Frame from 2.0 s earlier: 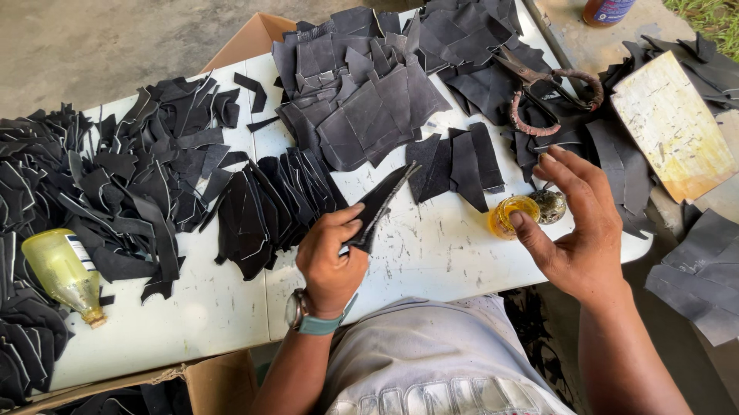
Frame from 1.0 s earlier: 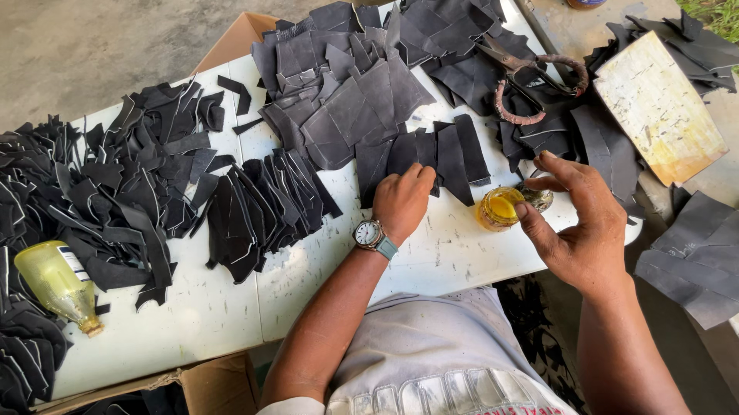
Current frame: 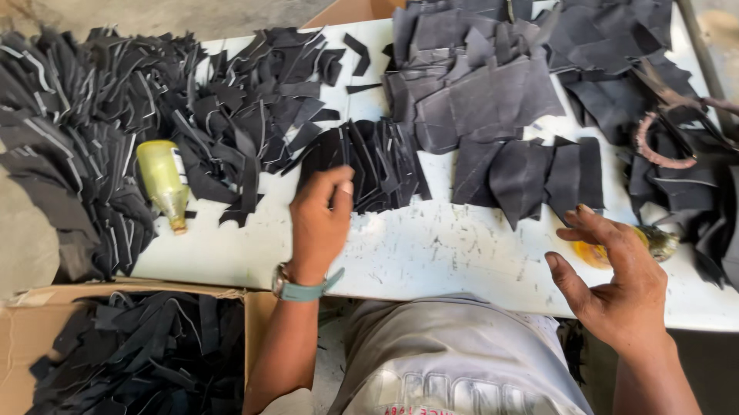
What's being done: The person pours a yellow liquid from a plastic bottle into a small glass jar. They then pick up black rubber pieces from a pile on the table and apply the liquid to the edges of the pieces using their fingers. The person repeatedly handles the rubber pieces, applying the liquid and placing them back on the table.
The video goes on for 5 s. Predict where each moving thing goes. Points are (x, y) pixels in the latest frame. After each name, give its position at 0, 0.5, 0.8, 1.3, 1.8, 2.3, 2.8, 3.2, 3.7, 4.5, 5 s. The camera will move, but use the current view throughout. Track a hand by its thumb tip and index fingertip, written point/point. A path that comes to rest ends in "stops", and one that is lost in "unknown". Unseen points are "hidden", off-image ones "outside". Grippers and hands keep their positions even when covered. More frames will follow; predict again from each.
fanned pile of black rubber pieces: (367, 165) (367, 165) (362, 159) (333, 173) (317, 180) (311, 194) stops
small stack of black rubber pieces: hidden hidden hidden hidden (262, 188) (163, 190) (460, 238) (479, 236) (476, 240) (499, 227) (506, 230)
left hand: (352, 190)/(351, 178) (324, 183)/(295, 155) (347, 180)/(324, 146) (316, 198)/(292, 167) (300, 194)/(275, 185) (142, 215)/(138, 201) (431, 236)/(436, 210) (461, 237)/(466, 229) (462, 232)/(462, 224) (468, 236)/(486, 217) (478, 236)/(490, 220)
right hand: (548, 257)/(581, 209) (436, 193)/(449, 150) (406, 167)/(422, 121) (374, 178)/(378, 132) (391, 188)/(398, 141) (451, 194)/(461, 146) (477, 236)/(493, 175) (504, 228)/(534, 173) (618, 263)/(640, 222) (655, 299)/(673, 243) (563, 268)/(580, 208)

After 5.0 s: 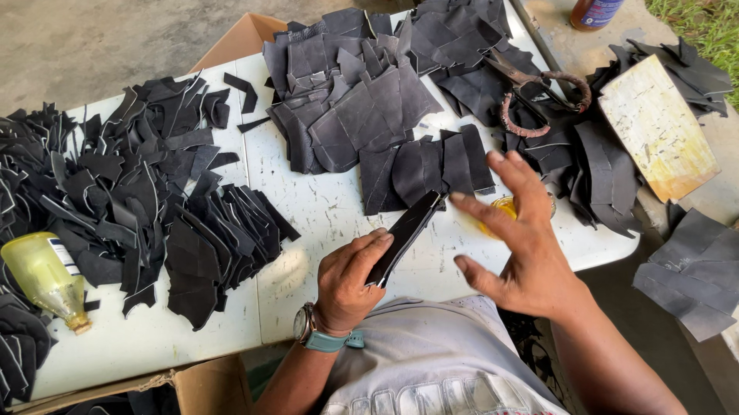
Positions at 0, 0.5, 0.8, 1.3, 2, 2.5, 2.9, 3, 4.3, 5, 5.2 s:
right hand: (457, 260)/(454, 202) (448, 254)/(444, 196) (447, 257)/(440, 205) (486, 251)/(484, 219) (507, 239)/(510, 208) (435, 308)/(422, 222) (435, 285)/(422, 234) (465, 262)/(458, 216) (429, 323)/(408, 234) (422, 279)/(408, 236) (445, 278)/(435, 244)

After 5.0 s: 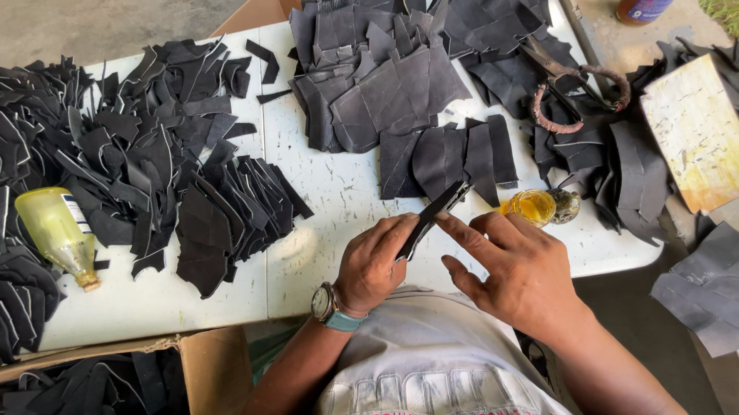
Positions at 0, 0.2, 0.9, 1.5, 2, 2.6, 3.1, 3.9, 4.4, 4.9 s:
left hand: (399, 239)/(412, 211) (396, 241)/(409, 211) (413, 237)/(413, 216) (399, 241)/(409, 213) (411, 230)/(407, 220) (393, 242)/(400, 216) (383, 244)/(401, 214) (390, 234)/(398, 216) (386, 240)/(401, 218) (395, 231)/(393, 215)
right hand: (440, 266)/(431, 220) (464, 266)/(458, 230) (529, 237)/(529, 210) (443, 268)/(430, 226) (429, 296)/(412, 241) (428, 260)/(420, 216) (457, 240)/(453, 195) (469, 239)/(466, 183) (474, 234)/(472, 183) (519, 239)/(525, 203)

